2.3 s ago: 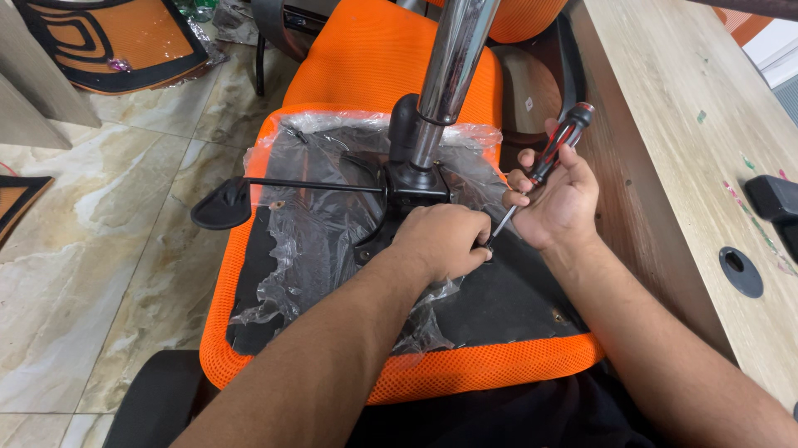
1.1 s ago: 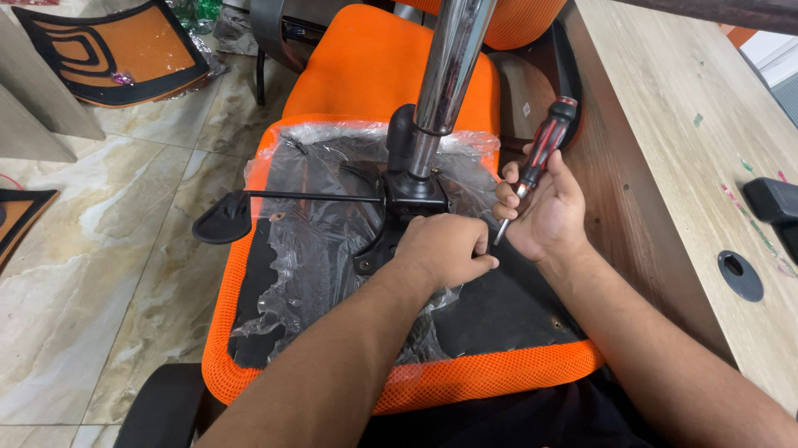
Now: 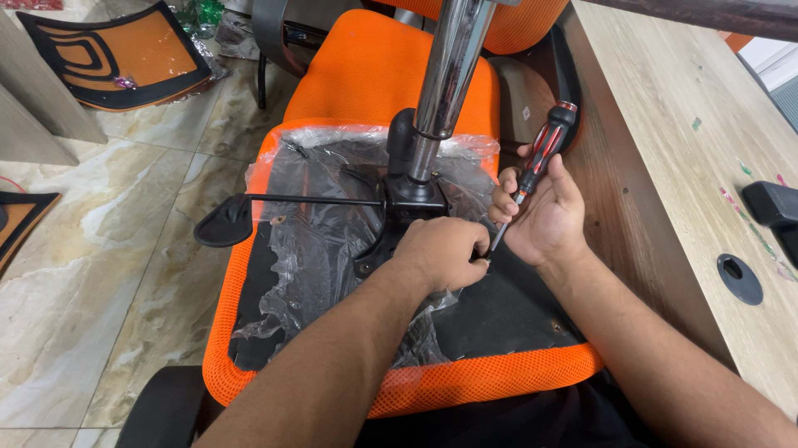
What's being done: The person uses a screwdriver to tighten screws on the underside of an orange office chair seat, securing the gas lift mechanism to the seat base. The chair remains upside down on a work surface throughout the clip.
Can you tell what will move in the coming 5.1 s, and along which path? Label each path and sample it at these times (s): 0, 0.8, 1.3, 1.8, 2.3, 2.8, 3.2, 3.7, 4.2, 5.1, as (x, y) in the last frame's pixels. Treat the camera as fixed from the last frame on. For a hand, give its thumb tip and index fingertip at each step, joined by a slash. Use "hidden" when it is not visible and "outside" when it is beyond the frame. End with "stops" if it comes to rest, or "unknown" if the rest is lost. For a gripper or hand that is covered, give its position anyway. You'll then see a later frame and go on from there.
red and black screwdriver: (535, 167) (538, 171) (544, 172) (551, 176) (543, 173) (533, 169) (538, 169) (547, 174) (551, 178) (520, 168)
right hand: (560, 153)/(524, 153) (538, 184)/(529, 151) (525, 175)/(531, 164) (526, 179)/(532, 167) (532, 175)/(534, 163) (539, 173)/(526, 163) (537, 181)/(523, 169) (529, 177)/(526, 168) (521, 175)/(533, 172) (537, 164)/(522, 161)

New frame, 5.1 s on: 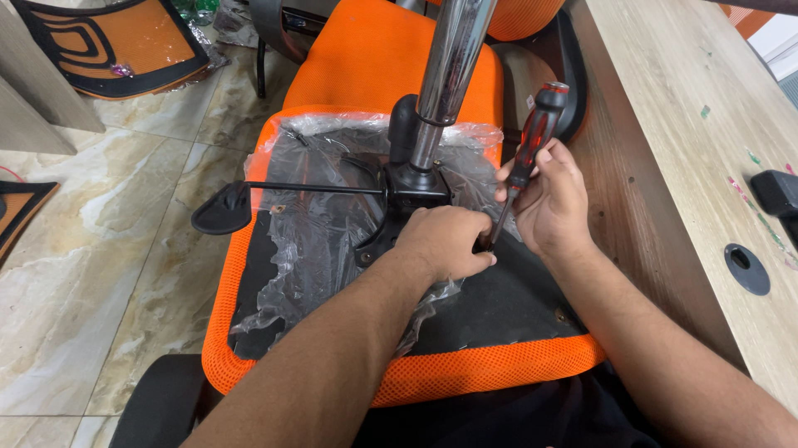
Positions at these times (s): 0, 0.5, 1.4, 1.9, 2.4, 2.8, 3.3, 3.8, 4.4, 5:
red and black screwdriver: (526, 157) (528, 155) (534, 158) (551, 165) (546, 163) (531, 157) (533, 157) (541, 162) (544, 165) (555, 167)
right hand: (544, 153)/(528, 150) (548, 148)/(518, 149) (562, 139)/(518, 143) (537, 150)/(523, 150) (530, 160)/(530, 155) (534, 163)/(517, 157) (527, 173)/(516, 158) (523, 167)/(525, 158) (524, 169)/(531, 159) (532, 164)/(537, 157)

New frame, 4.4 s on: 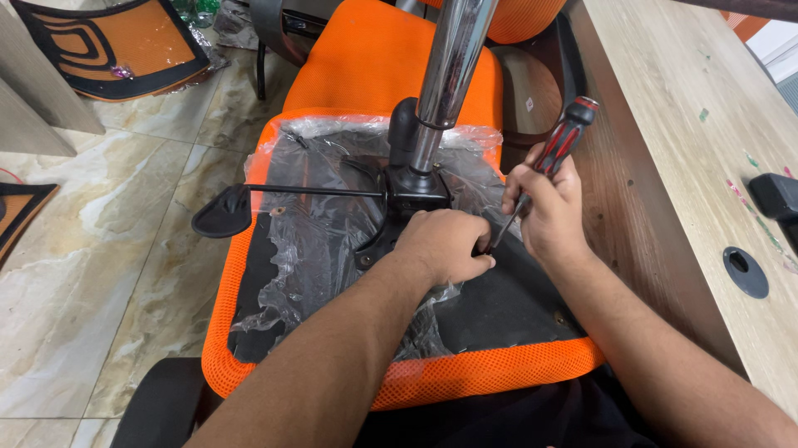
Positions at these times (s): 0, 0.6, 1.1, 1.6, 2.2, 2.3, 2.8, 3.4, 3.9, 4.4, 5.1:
right hand: (523, 171)/(531, 161) (531, 166)/(536, 159) (546, 157)/(527, 155) (569, 152)/(542, 154) (577, 147)/(544, 152) (574, 147)/(539, 153) (570, 148)/(532, 156) (590, 148)/(546, 153) (587, 149)/(542, 157) (574, 152)/(536, 153) (545, 167)/(527, 154)

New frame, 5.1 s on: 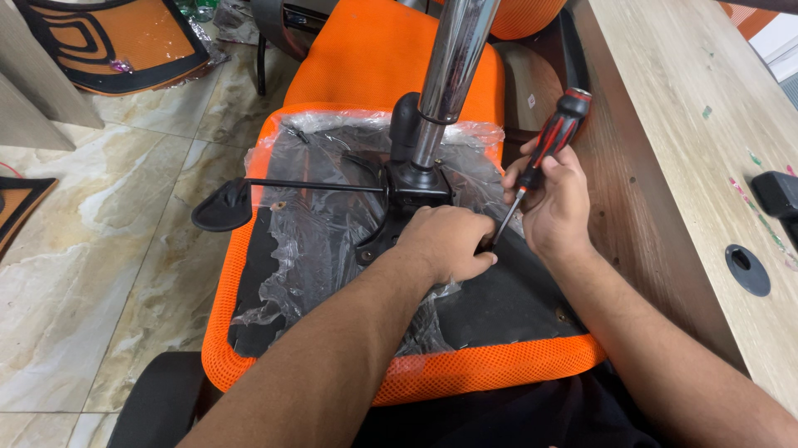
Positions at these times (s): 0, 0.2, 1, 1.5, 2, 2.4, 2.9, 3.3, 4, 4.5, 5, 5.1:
red and black screwdriver: (540, 158) (538, 158) (554, 167) (543, 160) (551, 158) (547, 153) (534, 159) (530, 162) (541, 152) (558, 149) stops
orange chair seat with gas lift: (399, 248) (399, 248) (399, 247) (399, 247) (400, 248) (404, 248) (411, 244) (407, 249) (415, 266) (419, 255) stops
left hand: (490, 263)/(481, 250) (490, 263)/(481, 251) (490, 263)/(480, 250) (489, 264)/(478, 246) (486, 264)/(472, 240) (467, 244)/(449, 217) (419, 182)/(385, 153) (407, 207)/(377, 195) (388, 229)/(378, 224) (500, 231)/(491, 215) (517, 255)/(504, 239) (520, 255)/(504, 238)
right hand: (548, 163)/(530, 150) (539, 164)/(533, 152) (531, 162)/(539, 163) (550, 157)/(528, 155) (557, 153)/(538, 151) (547, 150)/(531, 146) (532, 153)/(519, 152) (535, 147)/(518, 154) (546, 135)/(528, 144) (562, 131)/(544, 140) (573, 127)/(551, 138) (573, 127)/(551, 138)

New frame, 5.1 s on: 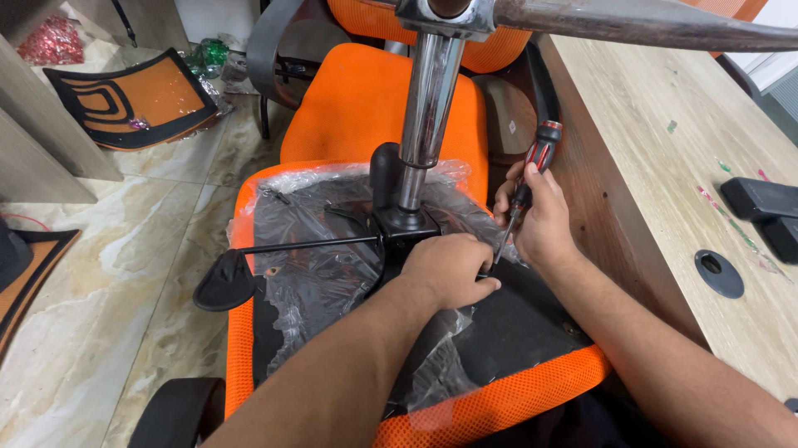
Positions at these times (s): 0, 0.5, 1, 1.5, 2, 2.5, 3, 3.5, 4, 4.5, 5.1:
right hand: (533, 165)/(515, 175) (534, 165)/(511, 177) (514, 174)/(500, 180) (510, 187)/(515, 184) (522, 179)/(516, 181) (522, 177)/(506, 181) (539, 169)/(508, 175) (539, 165)/(511, 178) (539, 165)/(502, 178) (548, 158)/(510, 177) (543, 160)/(509, 173)

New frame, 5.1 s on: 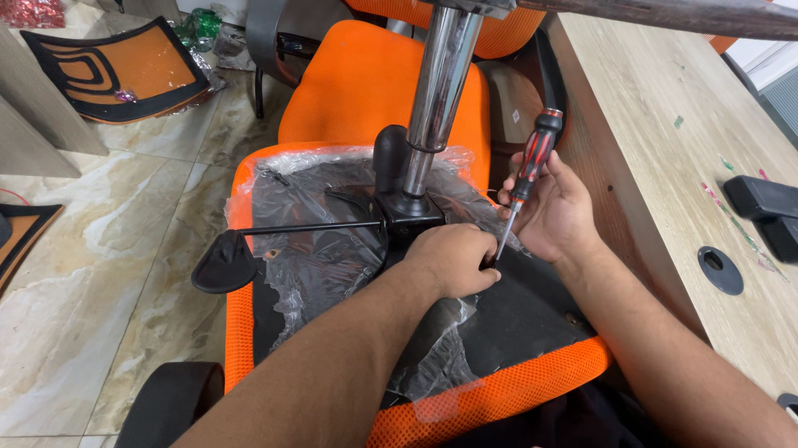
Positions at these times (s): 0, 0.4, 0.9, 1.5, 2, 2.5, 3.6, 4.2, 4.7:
left hand: (494, 280)/(481, 267) (495, 280)/(481, 267) (493, 280)/(482, 268) (493, 279)/(482, 267) (493, 280)/(482, 268) (493, 279)/(481, 266) (494, 279)/(483, 268) (481, 275)/(486, 258) (475, 267)/(483, 262)
right hand: (554, 148)/(518, 160) (560, 146)/(518, 161) (560, 150)/(521, 162) (572, 147)/(532, 161) (569, 147)/(535, 160) (575, 145)/(533, 153) (568, 148)/(528, 149) (566, 149)/(537, 155) (569, 148)/(535, 155)

